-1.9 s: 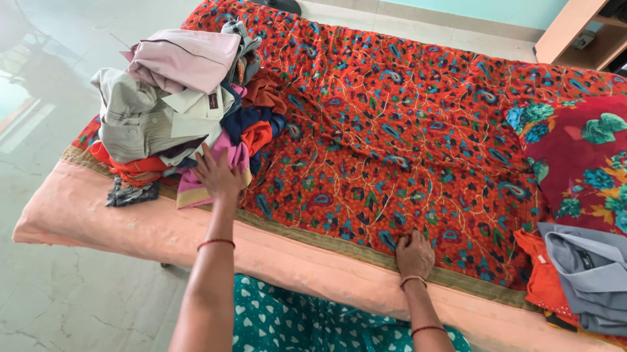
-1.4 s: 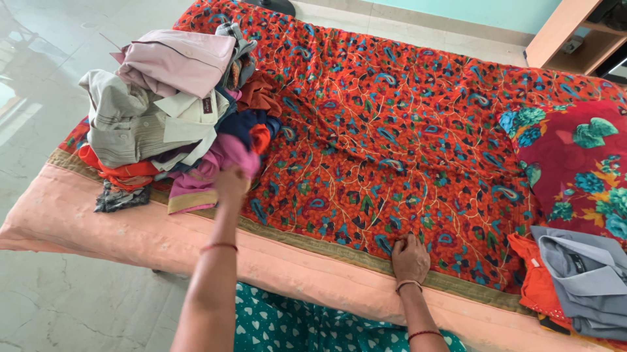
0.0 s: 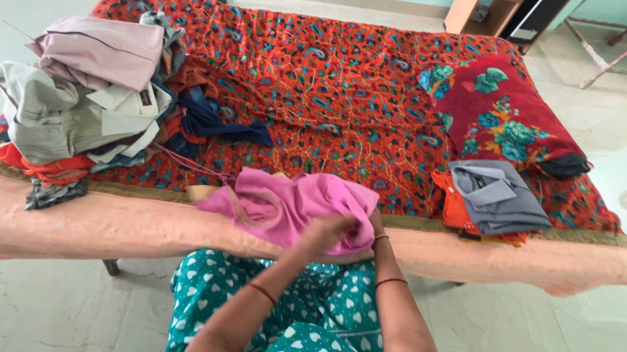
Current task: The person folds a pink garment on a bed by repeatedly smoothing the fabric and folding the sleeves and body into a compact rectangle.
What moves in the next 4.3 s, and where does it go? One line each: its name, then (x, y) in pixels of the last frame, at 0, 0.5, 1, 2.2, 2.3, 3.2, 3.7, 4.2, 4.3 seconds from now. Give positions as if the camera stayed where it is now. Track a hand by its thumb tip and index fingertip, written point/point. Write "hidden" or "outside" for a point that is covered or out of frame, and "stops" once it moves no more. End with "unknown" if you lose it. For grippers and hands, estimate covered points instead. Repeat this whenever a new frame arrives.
pink garment with gold trim: (299, 207) (310, 192) (332, 138) (327, 134) (328, 152) (336, 107) (338, 96) (334, 151) (330, 150)
left hand: (348, 233)/(351, 221) (268, 174)/(259, 169) (213, 172)/(210, 170) (248, 165)/(232, 158) (258, 181)/(244, 166) (226, 41)/(215, 36) (235, 110)/(238, 102) (225, 157)/(221, 155) (214, 145)/(210, 139)
right hand: (357, 198)/(353, 191) (370, 182)/(368, 179) (432, 201)/(439, 192) (329, 153)/(334, 150) (336, 187)/(345, 181) (436, 78)/(435, 75) (421, 138)/(415, 133) (345, 179)/(342, 172) (334, 181)/(334, 174)

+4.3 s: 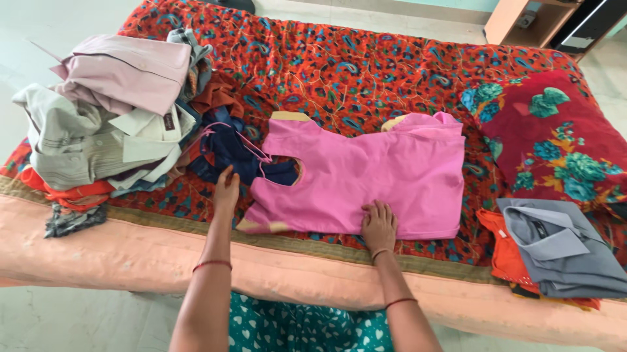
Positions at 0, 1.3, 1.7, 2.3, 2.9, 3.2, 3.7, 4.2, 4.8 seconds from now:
navy blue embroidered garment: (230, 154) (185, 154) (183, 154) (184, 179) (184, 179) (184, 179) (165, 183) (177, 182) (177, 182)
left hand: (238, 172)/(233, 164) (249, 175)/(248, 152) (201, 190)/(200, 191) (330, 140)/(337, 106) (204, 198)/(191, 184) (238, 177)/(236, 162) (209, 158)/(198, 150) (263, 220)/(255, 211) (244, 208)/(241, 211)
right hand: (367, 216)/(367, 207) (366, 216)/(365, 208) (367, 216)/(366, 209) (367, 215)/(366, 209) (366, 216)/(366, 209) (367, 216)/(366, 207) (367, 216)/(366, 208) (361, 216)/(364, 208) (463, 218)/(454, 209)

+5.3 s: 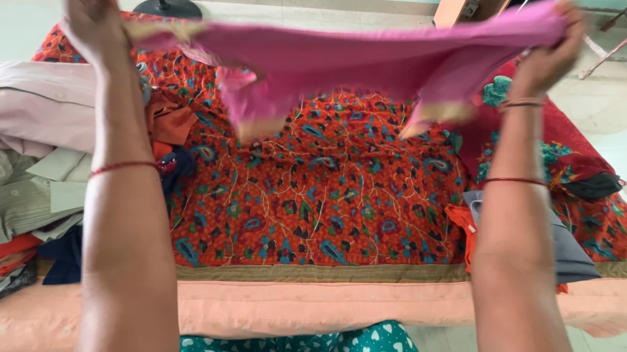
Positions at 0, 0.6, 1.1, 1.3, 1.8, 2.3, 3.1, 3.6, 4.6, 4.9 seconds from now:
pink garment with gold trim: (343, 61) (347, 180) (350, 201) stops
left hand: (117, 13)/(110, 20) (195, 215)/(194, 210) (267, 233)/(270, 221) (291, 246)/(281, 223) (244, 242)/(232, 223) (207, 203)/(204, 197) (213, 161)/(217, 173) (242, 178)/(232, 169) (321, 192)/(322, 165) (266, 230)/(247, 209)
right hand: (547, 34)/(544, 28) (464, 221)/(454, 213) (329, 235)/(321, 227) (305, 238)/(305, 220) (394, 214)/(402, 201) (320, 216)/(326, 200) stops

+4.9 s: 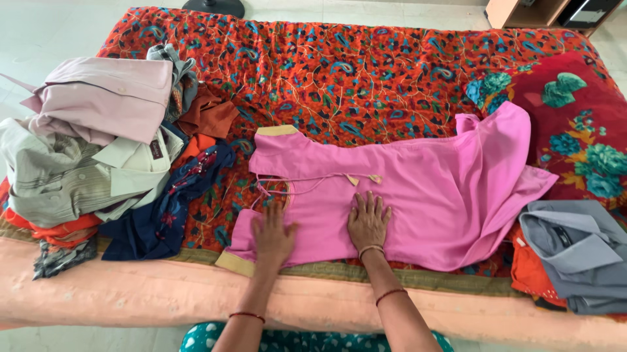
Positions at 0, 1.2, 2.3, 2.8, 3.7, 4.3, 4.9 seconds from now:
pink garment with gold trim: (387, 198) (387, 198) (382, 188) stops
left hand: (299, 221)/(281, 200) (298, 270)/(281, 235) (238, 210)/(230, 213) (249, 190)/(238, 172) (282, 223)/(276, 202) (283, 223)/(275, 203) (270, 192)/(267, 199)
right hand: (353, 209)/(359, 193) (388, 262)/(395, 239) (479, 213)/(475, 207) (455, 200)/(452, 181) (415, 213)/(418, 197) (385, 217)/(386, 200) (408, 178)/(406, 170)

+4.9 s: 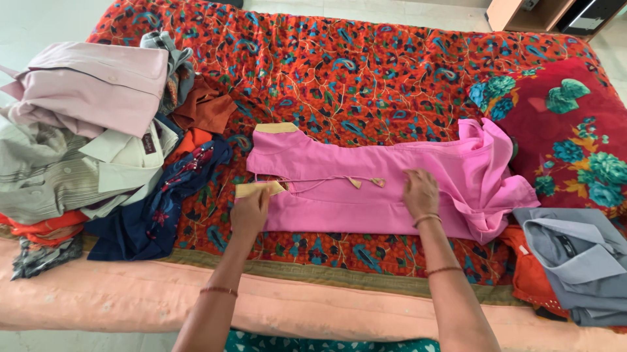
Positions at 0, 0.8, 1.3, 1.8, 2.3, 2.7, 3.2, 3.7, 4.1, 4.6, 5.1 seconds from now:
pink garment with gold trim: (380, 189) (378, 192) (369, 199) (367, 201) (370, 203) (371, 204) (374, 205) stops
left hand: (267, 193)/(263, 200) (267, 141)/(250, 135) (251, 159)/(254, 156) (242, 159)/(233, 157) (246, 170)/(245, 161) (247, 178)/(241, 168) (276, 178)/(275, 178) (278, 197)/(275, 179) (279, 197)/(276, 180) (279, 198)/(275, 180) (284, 196)/(276, 179)
right hand: (408, 183)/(406, 175) (378, 155)/(370, 149) (381, 180)/(379, 174) (386, 204)/(387, 197) (386, 205)/(387, 201) (387, 206)/(388, 202) (389, 207)/(389, 203) (405, 188)/(401, 175) (419, 179)/(415, 170) (492, 181)/(492, 179) (409, 189)/(397, 181)

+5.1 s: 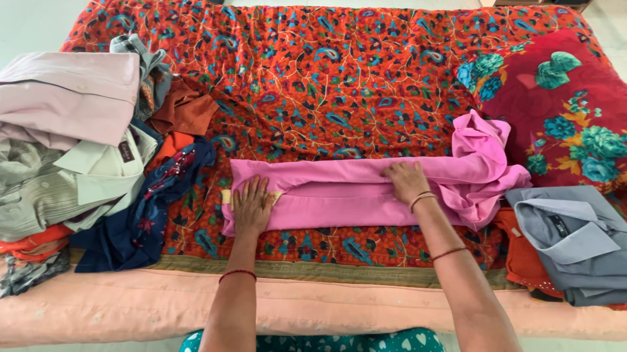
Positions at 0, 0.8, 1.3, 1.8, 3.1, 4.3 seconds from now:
left hand: (272, 194)/(264, 177) (275, 197)/(267, 178) (271, 199)/(269, 180) (277, 184)/(266, 165) (264, 194)/(260, 187) (264, 188)/(276, 180)
right hand: (400, 178)/(387, 171) (370, 172)/(360, 159) (382, 192)/(390, 174) (406, 186)/(415, 167) (402, 230)/(402, 215) (403, 231)/(403, 217)

